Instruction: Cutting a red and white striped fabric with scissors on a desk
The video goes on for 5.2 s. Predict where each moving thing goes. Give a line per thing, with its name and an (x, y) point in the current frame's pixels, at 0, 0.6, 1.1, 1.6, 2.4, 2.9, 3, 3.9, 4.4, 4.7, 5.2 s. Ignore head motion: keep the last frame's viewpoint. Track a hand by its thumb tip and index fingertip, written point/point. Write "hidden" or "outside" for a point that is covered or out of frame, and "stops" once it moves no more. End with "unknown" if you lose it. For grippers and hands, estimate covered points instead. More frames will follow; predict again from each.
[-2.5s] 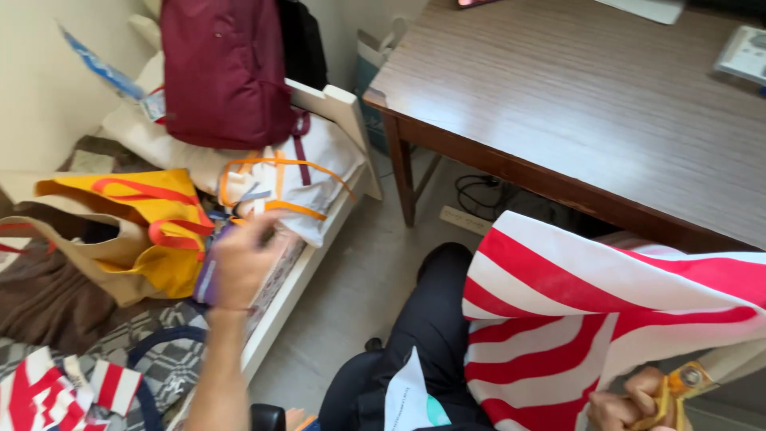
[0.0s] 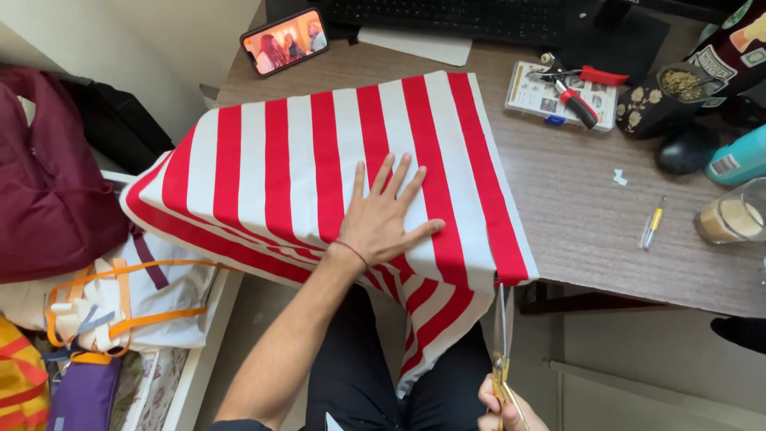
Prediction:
red and white striped fabric: (341, 192) (338, 161) (332, 149) (339, 152) (339, 149) (339, 150) (337, 150) (330, 151) stops
gold-handled scissors: hidden hidden (492, 280) (490, 271) (484, 274) (483, 267) (483, 266) (482, 252) (481, 243) (481, 239) (480, 232)
left hand: (443, 227)/(425, 169) (436, 225)/(445, 201) (483, 253)/(442, 206) (475, 246)/(452, 203) (502, 255)/(445, 193) (499, 255)/(444, 194) (501, 256)/(444, 194) (490, 254)/(443, 195) (491, 252)/(444, 195) (494, 253)/(444, 194) (490, 246)/(448, 193)

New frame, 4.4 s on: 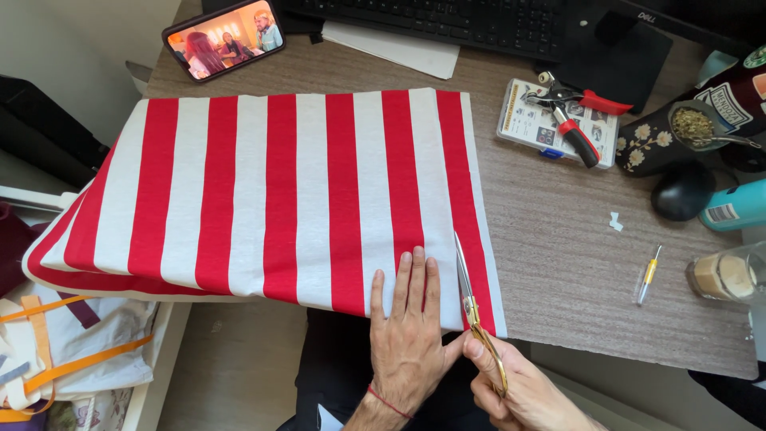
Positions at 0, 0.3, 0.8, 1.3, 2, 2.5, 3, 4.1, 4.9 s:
gold-handled scissors: (472, 309) (470, 302) (470, 295) (469, 289) (466, 275) (463, 264) (474, 282) (469, 299) (473, 287)
left hand: (485, 330)/(432, 259) (489, 334)/(433, 258) (485, 325)/(437, 257) (484, 316)/(434, 242) (482, 321)/(435, 243) (483, 319)/(437, 246) (480, 344)/(473, 282) (468, 382)/(475, 320) (464, 345)/(463, 316)
right hand: (469, 343)/(453, 366) (476, 323)/(462, 354) (475, 316)/(470, 348) (467, 316)/(469, 342) (462, 302)/(467, 326) (470, 283)/(461, 314) (474, 310)/(460, 327) (469, 332)/(462, 350) (482, 306)/(444, 330)

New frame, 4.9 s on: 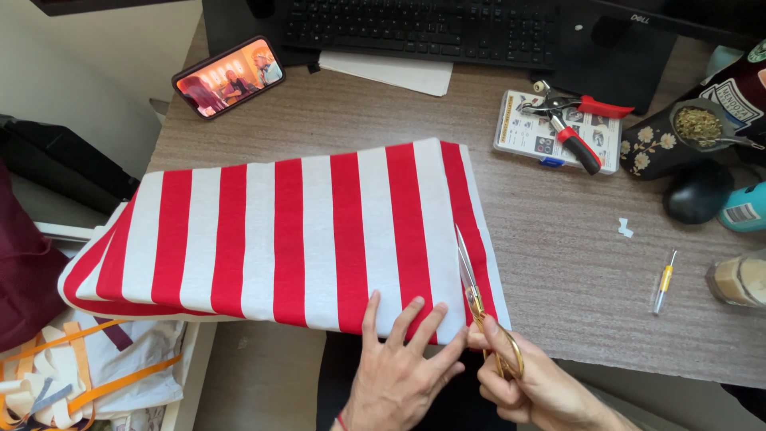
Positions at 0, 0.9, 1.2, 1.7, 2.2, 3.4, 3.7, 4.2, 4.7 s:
red and white striped fabric: (292, 239) (285, 250) (276, 255) (269, 254) stops
gold-handled scissors: (475, 302) (471, 308) (472, 309) (471, 298) (468, 290) (462, 272) (460, 271) (456, 259) (454, 249)
left hand: (465, 363)/(463, 333) (463, 307)/(437, 197) (461, 307)/(433, 197) (460, 310)/(430, 197) (460, 307)/(424, 195) (459, 302)/(427, 194) stops
right hand: (484, 322)/(450, 346) (475, 333)/(475, 361) (467, 340)/(450, 340) (468, 329)/(459, 340) (469, 315)/(466, 344) (466, 291)/(455, 320) (461, 292)/(453, 320) (460, 277)/(453, 312) (458, 265)/(469, 300)

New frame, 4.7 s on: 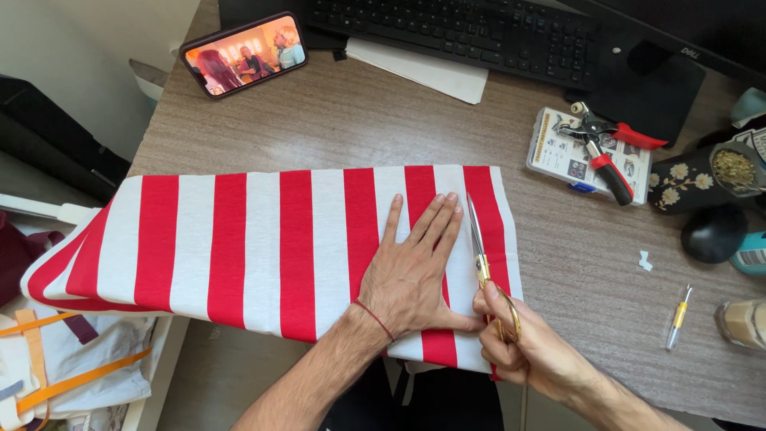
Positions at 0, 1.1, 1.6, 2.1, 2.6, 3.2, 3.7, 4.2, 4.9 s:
gold-handled scissors: (482, 268) (483, 260) (482, 251) (479, 248) (478, 236) (478, 225) (479, 216) (480, 212) (545, 316)
narrow red and white fabric strip: hidden hidden hidden hidden hidden hidden (504, 271) (504, 271) (511, 295)
left hand: (485, 324)/(461, 209) (479, 329)/(460, 206) (467, 309)/(458, 184) (466, 308)/(457, 184) (465, 308)/(457, 184) (464, 310)/(457, 183) (465, 311)/(457, 183) (464, 312)/(457, 184) (465, 313)/(456, 189)
right hand: (487, 286)/(493, 323) (482, 283)/(482, 313) (488, 266)/(492, 303) (479, 269)/(479, 298) (478, 254)/(478, 286) (480, 240)/(484, 276) (481, 226)/(498, 264) (484, 222)/(500, 258) (497, 370)/(512, 324)

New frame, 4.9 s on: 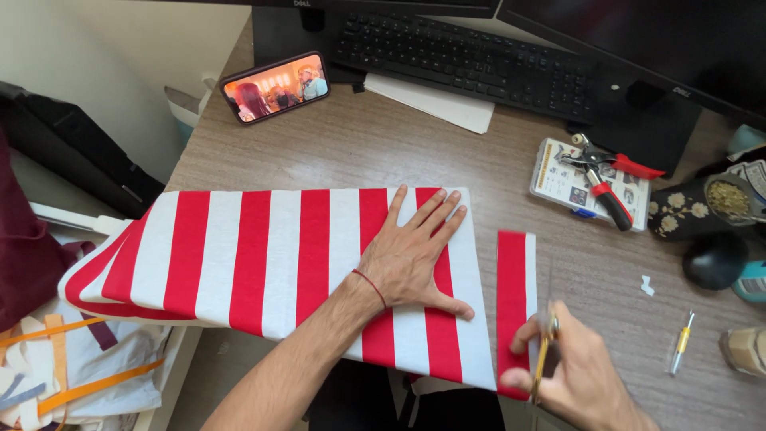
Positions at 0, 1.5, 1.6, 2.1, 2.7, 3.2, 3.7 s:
red and white striped fabric: (293, 271) (346, 291) (351, 292) (388, 277) (388, 284) (374, 295) (367, 325)
gold-handled scissors: (548, 326) (597, 352) (600, 347) (556, 330) (549, 344) (591, 355) (604, 405)
narrow red and white fabric strip: (516, 305) (484, 416) (483, 406) outside outside outside outside
left hand: (471, 321)/(464, 205) (485, 428)/(490, 329) (477, 415)/(473, 343) (324, 408)/(330, 390) outside outside (81, 263)/(87, 269)
right hand: (503, 377)/(517, 334) (496, 333)/(543, 340) (494, 330)/(543, 339) (508, 311)/(554, 320) (524, 316)/(530, 322) (513, 342)/(550, 353) (506, 389)/(549, 400)

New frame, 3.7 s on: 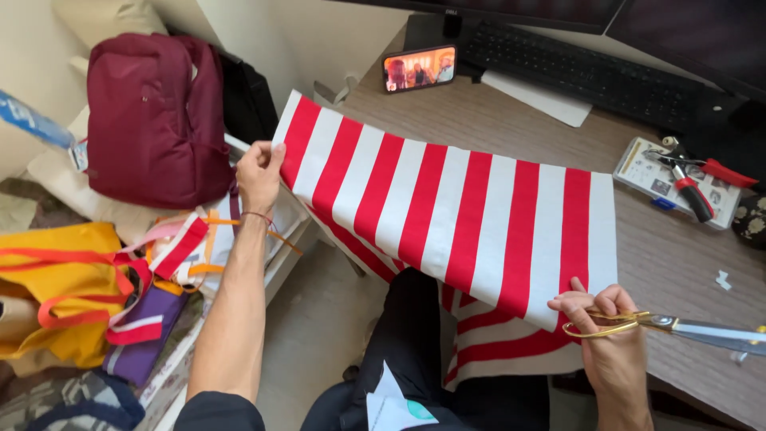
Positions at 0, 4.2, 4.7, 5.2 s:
red and white striped fabric: (461, 227) (464, 299) (460, 393) outside
gold-handled scissors: (658, 322) hidden hidden outside
left hand: (282, 146)/(281, 153) (673, 142)/(675, 130) (544, 320)/(543, 274) outside

